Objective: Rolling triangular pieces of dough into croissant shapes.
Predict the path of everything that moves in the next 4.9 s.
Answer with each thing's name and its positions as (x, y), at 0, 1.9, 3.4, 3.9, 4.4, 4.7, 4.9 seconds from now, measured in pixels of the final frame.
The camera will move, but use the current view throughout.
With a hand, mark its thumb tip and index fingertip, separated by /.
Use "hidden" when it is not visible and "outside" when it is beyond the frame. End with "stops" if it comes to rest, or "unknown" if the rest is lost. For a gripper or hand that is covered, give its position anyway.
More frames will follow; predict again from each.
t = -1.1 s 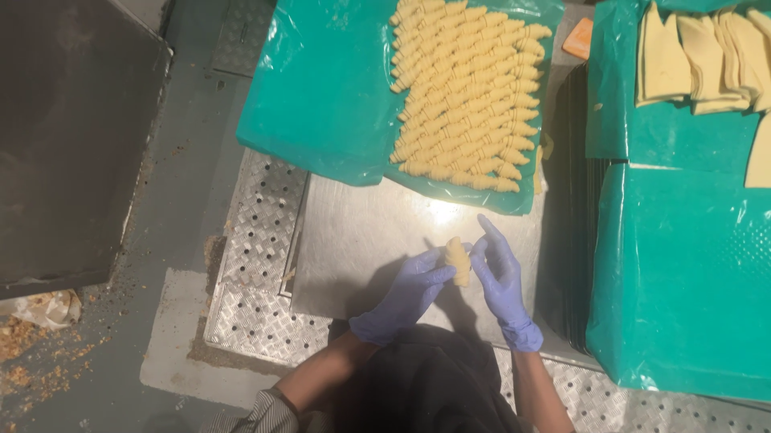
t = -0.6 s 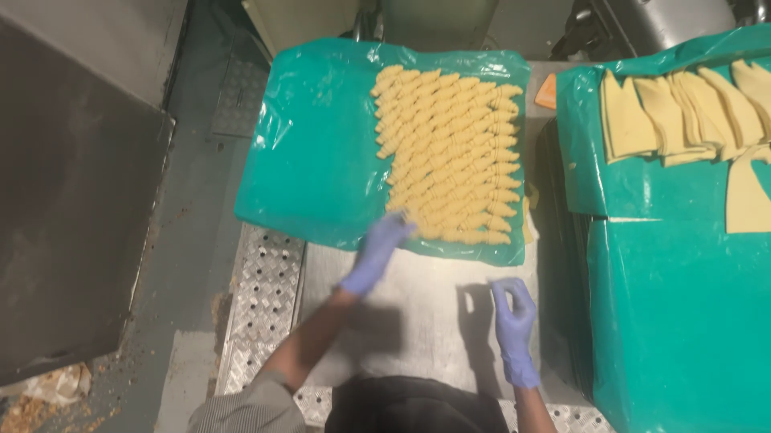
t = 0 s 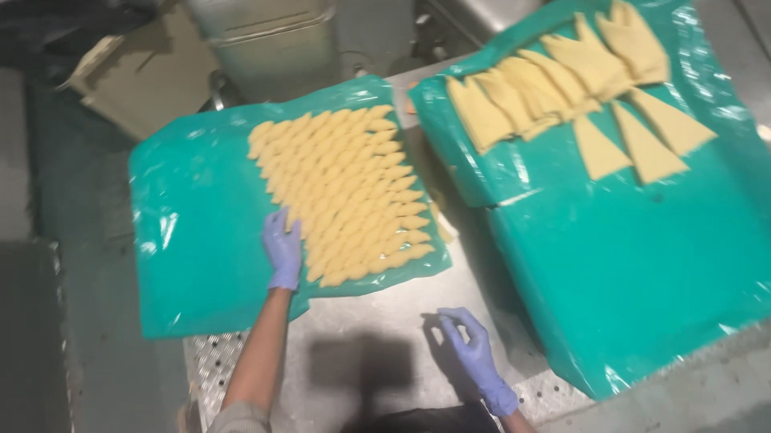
triangular dough piece: (599, 150) (543, 169) (387, 373) (387, 358) (388, 342) (389, 339) (388, 352)
left hand: (298, 224)/(288, 210) outside (412, 432)/(398, 403) (415, 427)/(402, 385) (415, 429)/(406, 387) (417, 430)/(406, 386) outside/(408, 397)
right hand: (444, 324)/(439, 316) (584, 156)/(574, 165) (376, 369)/(367, 371) (374, 338)/(367, 343) (372, 287)/(363, 296) (371, 281)/(364, 289) (373, 290)/(367, 292)

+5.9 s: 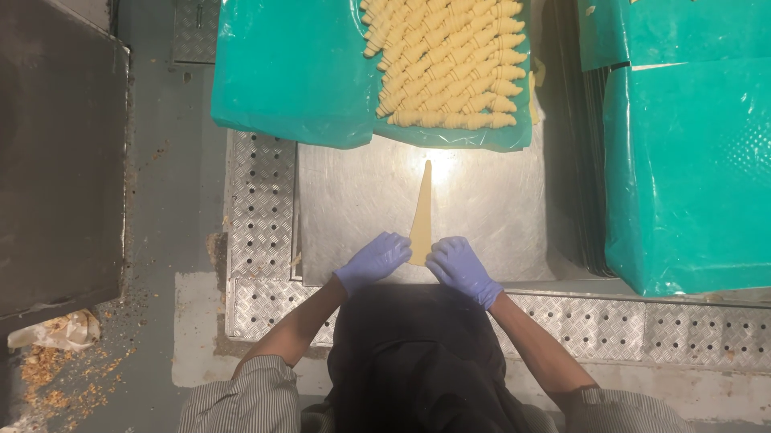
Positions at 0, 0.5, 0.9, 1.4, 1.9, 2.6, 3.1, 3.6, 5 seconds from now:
left hand: (402, 257)/(405, 255) (412, 253)/(416, 234) (404, 269)/(411, 257) (415, 267)/(409, 259) (414, 256)/(417, 238) (410, 262)/(413, 253) (408, 259)/(412, 251) (414, 262)/(416, 255) (418, 257)/(418, 245)
right hand: (428, 267)/(429, 261) (426, 257)/(426, 245) (429, 275)/(428, 261) (418, 269)/(429, 260) (418, 269)/(425, 257) (420, 264)/(423, 259) (423, 261)/(424, 253) (421, 264)/(423, 254) (427, 258)/(428, 246)

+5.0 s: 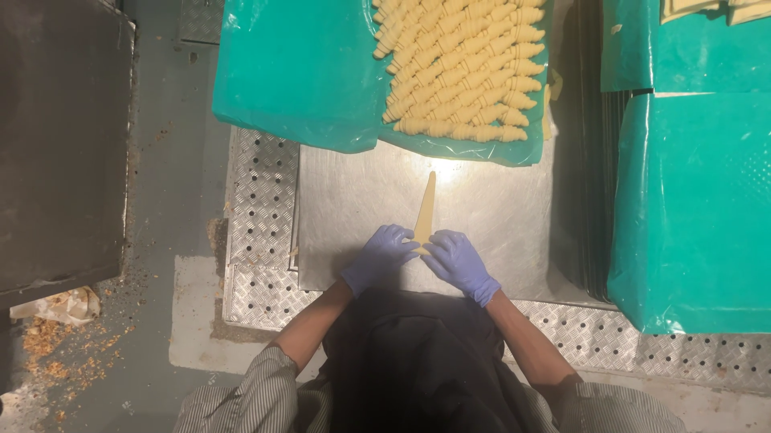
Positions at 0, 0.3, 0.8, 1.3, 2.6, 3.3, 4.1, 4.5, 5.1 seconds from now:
triangular dough piece: (424, 225) (427, 226) (429, 221) (437, 209) (451, 224) (455, 225) (453, 219) (452, 219) (455, 209)
left hand: (416, 256)/(417, 244) (420, 257)/(419, 242) (421, 250)/(423, 233) (432, 222)/(434, 210) (446, 233)/(453, 210) (445, 233)/(453, 215) (452, 232)/(462, 215) (450, 231)/(458, 214) (447, 218)/(459, 204)
right hand: (425, 259)/(426, 247) (426, 257)/(426, 243) (429, 248)/(431, 234) (434, 233)/(455, 187) (462, 230)/(460, 187) (465, 231)/(465, 190) (463, 229)/(461, 189) (462, 225)/(462, 186) (462, 211)/(469, 173)

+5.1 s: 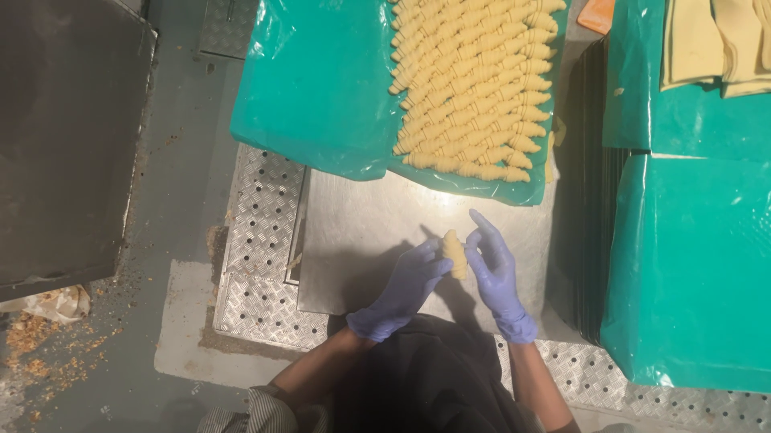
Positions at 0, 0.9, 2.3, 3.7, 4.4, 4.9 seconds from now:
triangular dough piece: (455, 255) (387, 82) (371, 73) stops
left hand: (447, 262)/(458, 247) (389, 91)/(386, 73) (448, 271)/(448, 252) (450, 268)/(450, 250) (450, 266)/(450, 250) (473, 260)/(472, 250)
right hand: (461, 253)/(470, 216) (488, 220)/(510, 196) outside outside outside outside

